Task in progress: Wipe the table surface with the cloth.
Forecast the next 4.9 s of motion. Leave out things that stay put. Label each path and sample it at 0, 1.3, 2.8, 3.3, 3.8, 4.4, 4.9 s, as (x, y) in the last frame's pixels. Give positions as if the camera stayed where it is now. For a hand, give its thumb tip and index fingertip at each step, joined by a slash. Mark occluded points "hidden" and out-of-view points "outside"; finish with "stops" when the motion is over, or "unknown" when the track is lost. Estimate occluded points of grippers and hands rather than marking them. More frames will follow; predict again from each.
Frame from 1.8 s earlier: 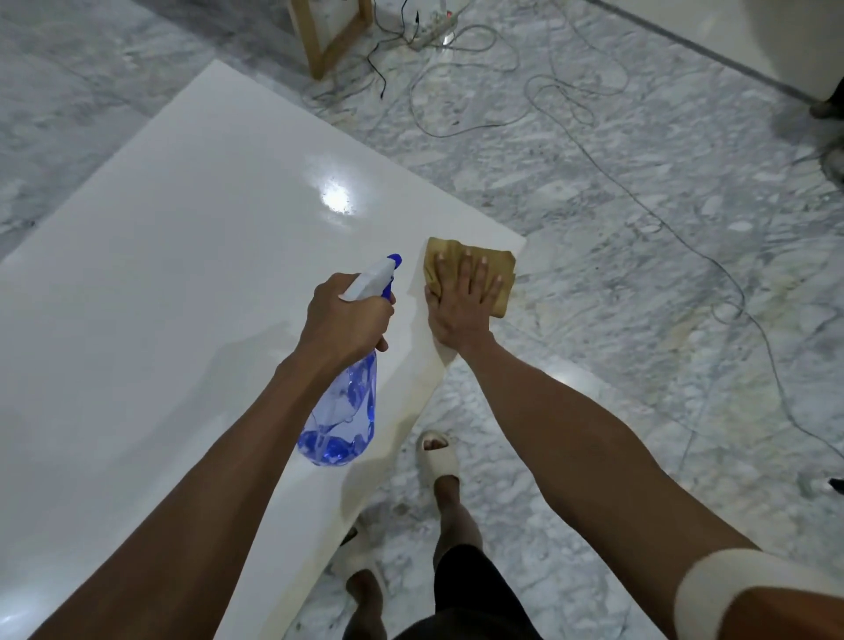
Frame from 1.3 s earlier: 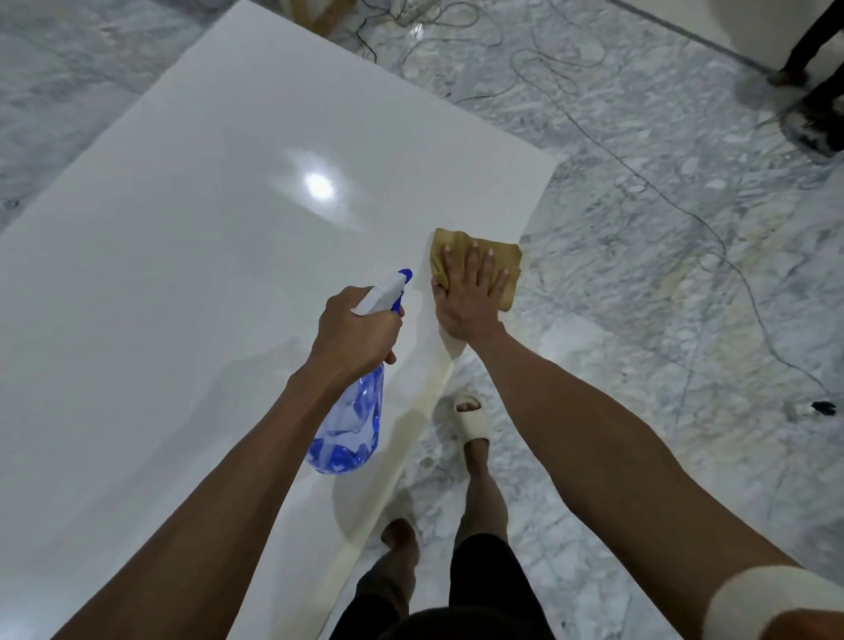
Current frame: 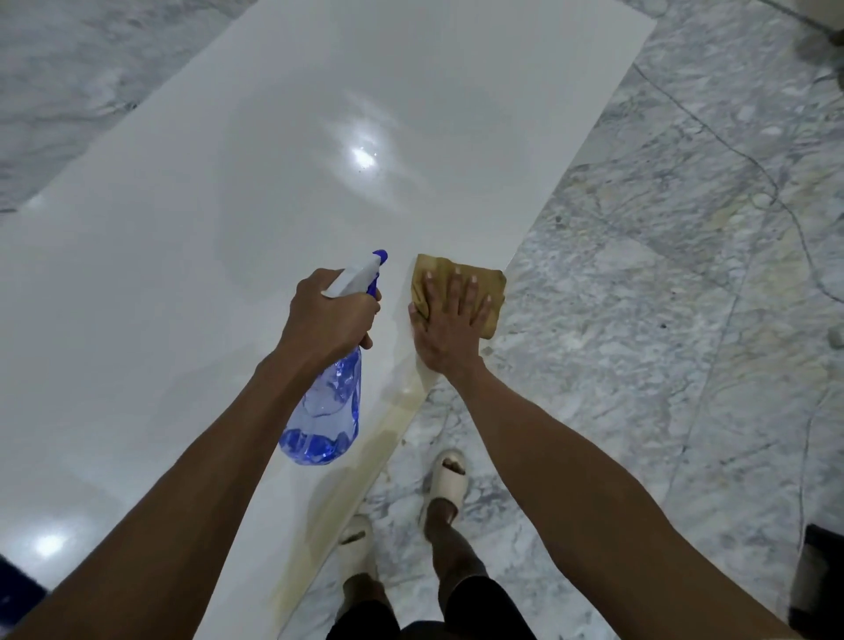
blue spray bottle: (334, 371) outside outside outside (641, 266) (732, 18) outside
folded tan cloth: (458, 294) (259, 609) outside (691, 590) (790, 196) outside (755, 23)
left hand: (360, 298)/(365, 304) outside outside outside (796, 184)/(751, 213) outside outside
right hand: (417, 307)/(435, 278) outside/(236, 578) outside outside/(729, 539) outside/(818, 156) outside outside/(749, 10)

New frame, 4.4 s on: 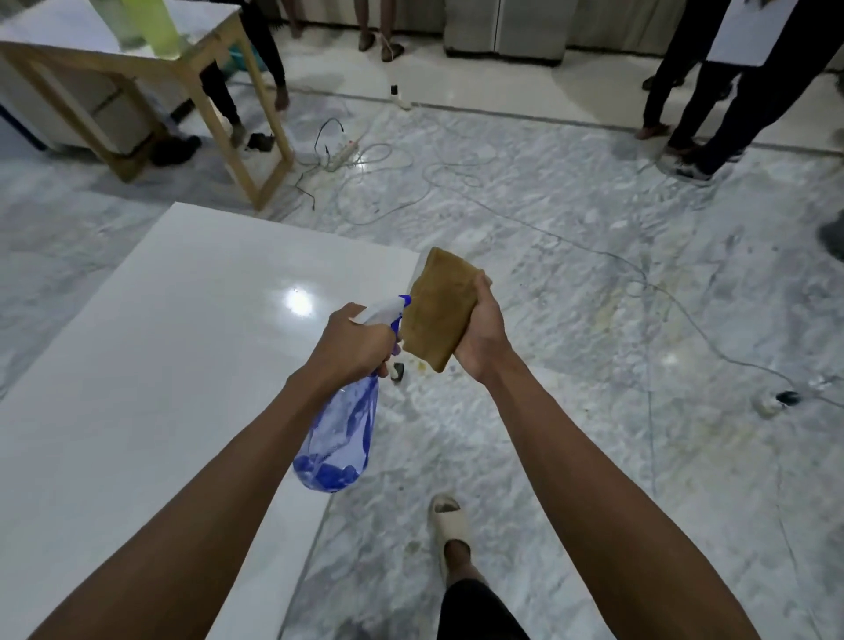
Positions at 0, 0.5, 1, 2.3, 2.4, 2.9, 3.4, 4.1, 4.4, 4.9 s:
blue spray bottle: (347, 404) (383, 333) (366, 301) (369, 355) (369, 357) (338, 409) (275, 545) outside outside outside
folded tan cloth: (439, 307) (461, 284) (404, 240) (401, 264) (398, 268) (381, 312) (352, 384) (309, 498) (275, 586) outside
left hand: (386, 334)/(391, 348) (415, 261)/(410, 291) (376, 261)/(384, 265) (386, 316)/(390, 318) (386, 319)/(390, 320) (354, 365)/(363, 365) (298, 484)/(307, 491) outside outside outside
right hand: (481, 274)/(437, 283) (477, 258)/(455, 271) (390, 243)/(400, 235) (381, 273)/(382, 262) (378, 280)/(379, 269) (352, 333)/(359, 309) (326, 406)/(331, 378) (272, 527)/(281, 494) (230, 632)/(246, 577) outside

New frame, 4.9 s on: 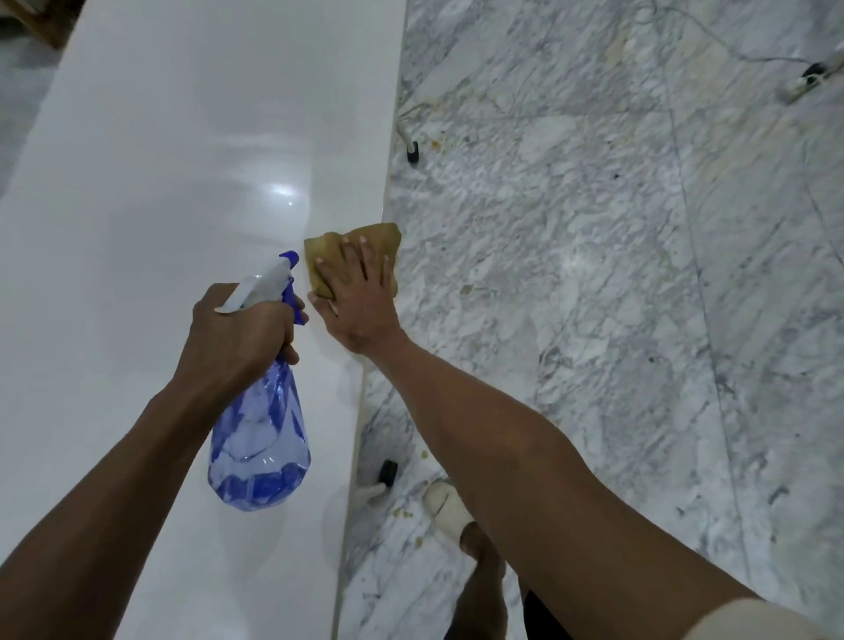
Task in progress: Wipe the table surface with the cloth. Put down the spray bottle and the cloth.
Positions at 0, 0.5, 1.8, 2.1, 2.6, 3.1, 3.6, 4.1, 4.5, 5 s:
blue spray bottle: (265, 393) (274, 569) outside outside outside outside outside outside outside outside
folded tan cloth: (353, 261) (340, 365) outside outside outside outside outside outside outside outside
left hand: (280, 330)/(293, 311) (285, 478)/(295, 476) outside outside outside outside outside outside outside outside
right hand: (317, 293)/(325, 263) (304, 405)/(307, 367) outside outside outside outside outside outside outside outside

